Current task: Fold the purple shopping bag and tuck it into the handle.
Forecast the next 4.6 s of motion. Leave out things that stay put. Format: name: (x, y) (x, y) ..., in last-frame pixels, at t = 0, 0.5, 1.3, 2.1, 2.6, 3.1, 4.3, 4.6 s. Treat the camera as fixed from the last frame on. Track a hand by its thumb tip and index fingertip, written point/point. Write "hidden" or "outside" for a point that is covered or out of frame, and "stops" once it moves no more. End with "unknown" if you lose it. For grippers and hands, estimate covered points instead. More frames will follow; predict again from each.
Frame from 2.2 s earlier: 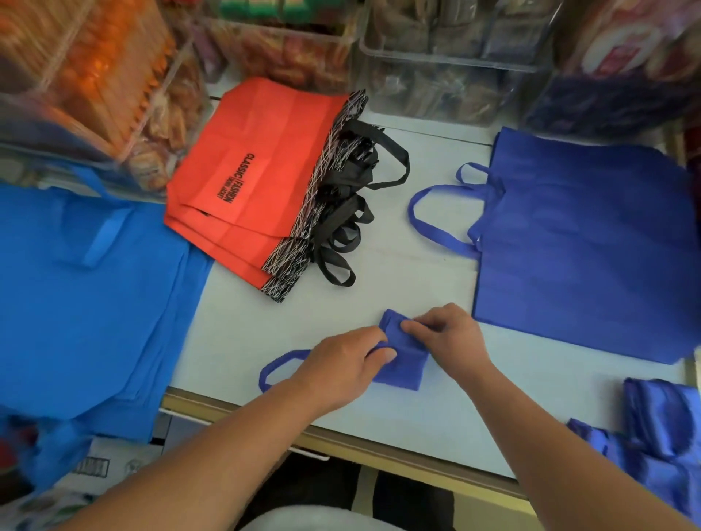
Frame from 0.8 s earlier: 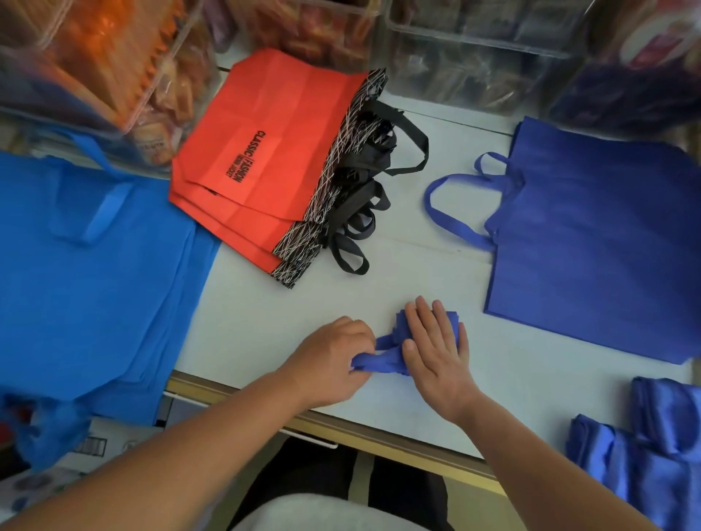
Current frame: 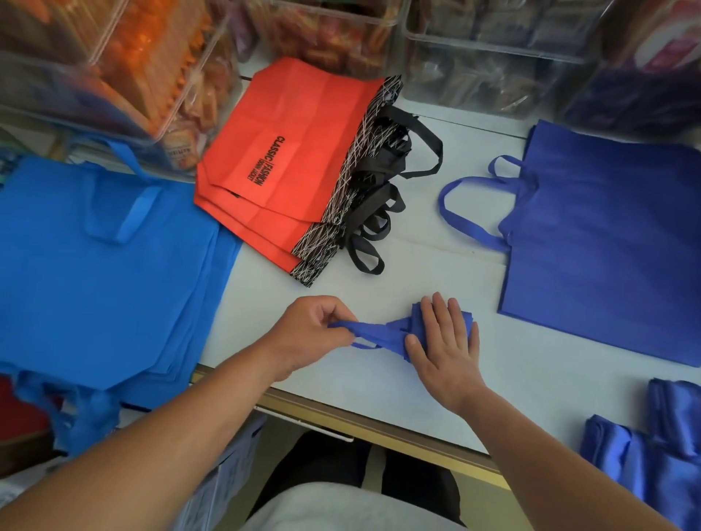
purple shopping bag: (438, 332) (432, 338) (431, 341) (430, 333) (445, 316) (434, 328) (426, 350) (445, 354)
left hand: (348, 340)/(356, 332) (357, 311)/(354, 328) (352, 309)/(344, 325) (359, 355)/(356, 354) (378, 349)/(365, 337) (371, 307)/(355, 322) (377, 331)/(367, 349) (398, 346)/(386, 363)
right hand: (413, 335)/(429, 298) (403, 341)/(413, 310) (392, 333)/(405, 314) (390, 324)/(407, 292) (402, 312)/(415, 281) (383, 334)/(402, 295) (421, 333)/(455, 332) (455, 372)/(462, 350)

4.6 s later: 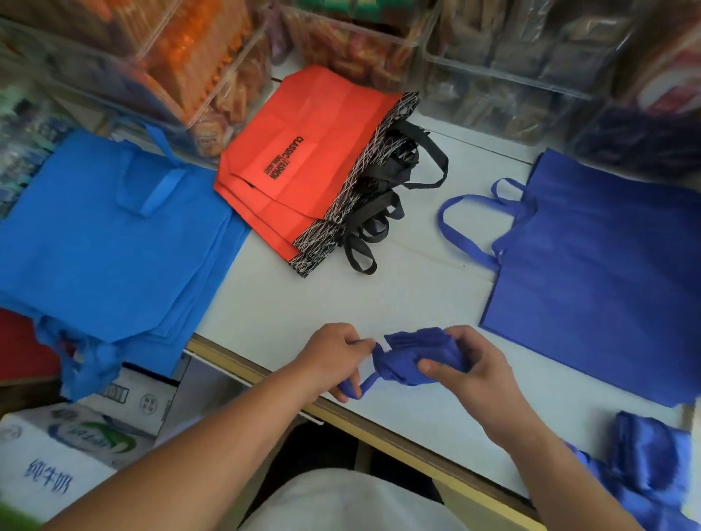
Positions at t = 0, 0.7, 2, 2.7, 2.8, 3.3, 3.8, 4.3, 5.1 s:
purple shopping bag: (418, 355) (684, 526) outside outside outside outside outside (592, 498) (503, 425)
left hand: (376, 342)/(364, 356) (681, 468)/(657, 481) (616, 498)/(588, 466) outside/(648, 495) outside/(629, 488) (665, 510)/(651, 499) (671, 476)/(642, 473) (531, 420)/(517, 435) (455, 404)/(454, 383)
right hand: (423, 371)/(433, 352) (617, 515)/(687, 524) outside (670, 501)/outside (648, 506)/(700, 528) outside (678, 530)/(691, 495) (557, 486)/(579, 474) (473, 425)/(490, 405)

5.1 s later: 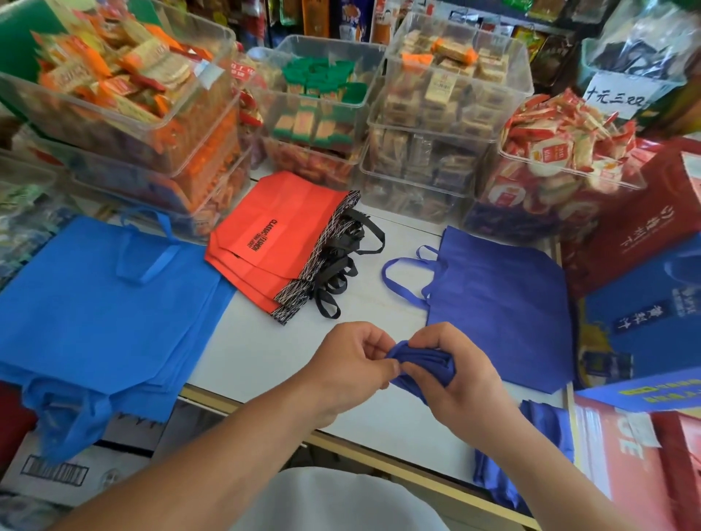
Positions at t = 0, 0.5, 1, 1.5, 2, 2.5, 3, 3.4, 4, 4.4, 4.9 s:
purple shopping bag: (422, 367) (421, 369) (411, 382) (473, 413) (494, 405) stops
purple shopping bag: (502, 304) (502, 304) (502, 304) (502, 304) (502, 304) (502, 304) (507, 303) (431, 296) (385, 327) (388, 350) (367, 356)
left hand: (397, 364)/(395, 352) (389, 343)/(395, 335) (409, 351)/(411, 325) (493, 390)/(484, 370) (497, 400)/(483, 390) (458, 367)/(434, 357) (449, 337)/(440, 346) (364, 277)/(352, 280) (336, 395)/(332, 368) (314, 408)/(320, 377) (297, 349)/(298, 348)
right hand: (407, 369)/(411, 350) (424, 367)/(428, 354) (421, 362)/(422, 354) (498, 399)/(493, 395) (570, 414)/(563, 412) (557, 402)/(550, 401) (524, 358)/(515, 365) (449, 320)/(444, 326) (369, 377)/(367, 378) (371, 404)/(375, 386) (382, 401)/(395, 387)

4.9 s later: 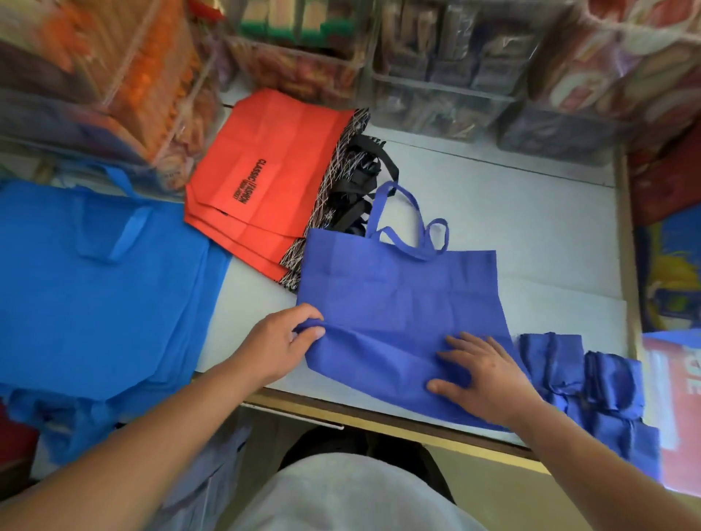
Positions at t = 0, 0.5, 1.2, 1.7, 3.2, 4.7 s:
purple shopping bag: (403, 323) (402, 328) (391, 338) (397, 338) (402, 342) (422, 308)
left hand: (318, 327)/(319, 325) (296, 277)/(300, 288) (357, 351)/(363, 318) (351, 350)/(362, 317) (338, 360)/(325, 347) (363, 369)/(359, 345)
right hand: (434, 384)/(439, 354) (497, 348)/(500, 374) (454, 312)/(445, 291) (463, 282)/(466, 283) (461, 390)/(457, 379) (482, 253)/(515, 221)

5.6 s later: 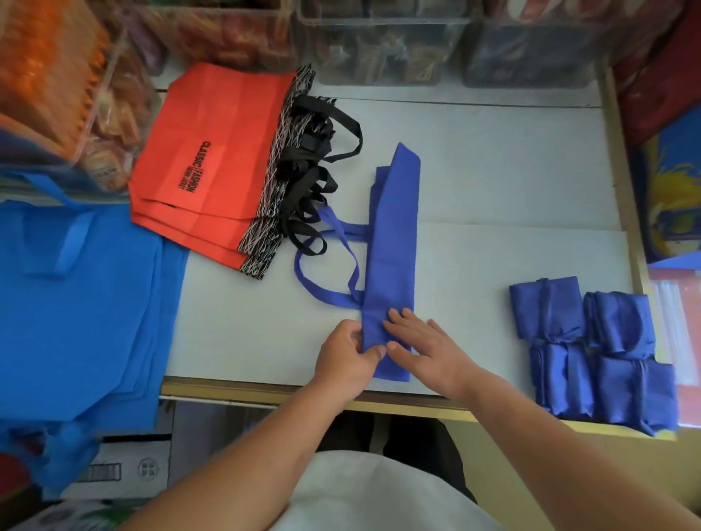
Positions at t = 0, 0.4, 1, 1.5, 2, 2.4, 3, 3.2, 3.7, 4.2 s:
purple shopping bag: (392, 263) (414, 273) (426, 292) (432, 268) (426, 274) (419, 288) (401, 321) (400, 320) (399, 312) (415, 309)
left hand: (384, 346)/(370, 331) (369, 319)/(372, 330) (407, 325)/(396, 292) (403, 307)/(413, 274) (411, 321)/(418, 296) (407, 335)/(417, 298) (403, 295)/(383, 296) (394, 306)/(394, 282) (391, 322)/(394, 300) (358, 332)/(368, 322)
right hand: (384, 347)/(383, 319) (413, 349)/(412, 347) (434, 296)/(419, 297) (437, 244)/(452, 224) (426, 253)/(427, 221) (426, 264)/(430, 237) (407, 306)/(407, 290) (411, 303)/(407, 297) (412, 300)/(419, 278) (407, 310)/(415, 279)

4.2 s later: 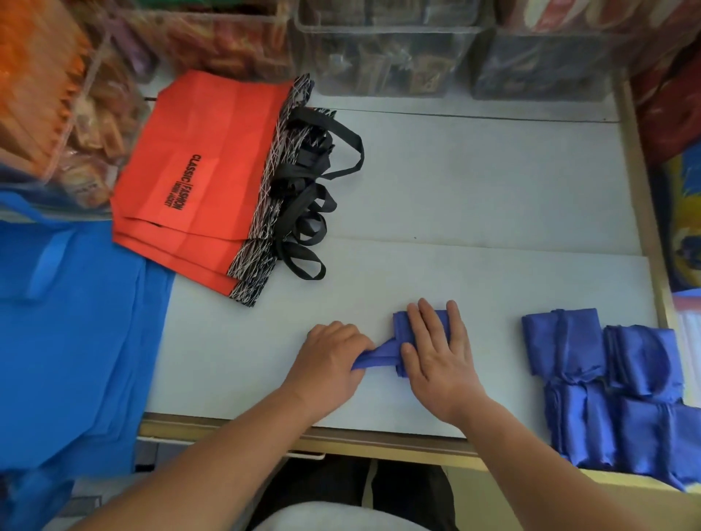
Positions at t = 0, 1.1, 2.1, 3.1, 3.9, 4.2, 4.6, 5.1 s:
purple shopping bag: (419, 342) (420, 342) (411, 332) (405, 318) (405, 326) stops
left hand: (357, 366)/(368, 355) (374, 362)/(375, 356) (326, 327)/(312, 345) (347, 377)/(325, 373) (323, 324)/(319, 343) (325, 327)/(316, 346) (329, 322)/(326, 334) (330, 322)/(328, 336)
right hand: (411, 342)/(419, 306) (404, 342)/(410, 303) (377, 331)/(395, 305) (382, 323)/(389, 289) (359, 338)/(387, 302) (353, 336)/(387, 306) (362, 331)/(389, 308) (385, 322)/(383, 299)

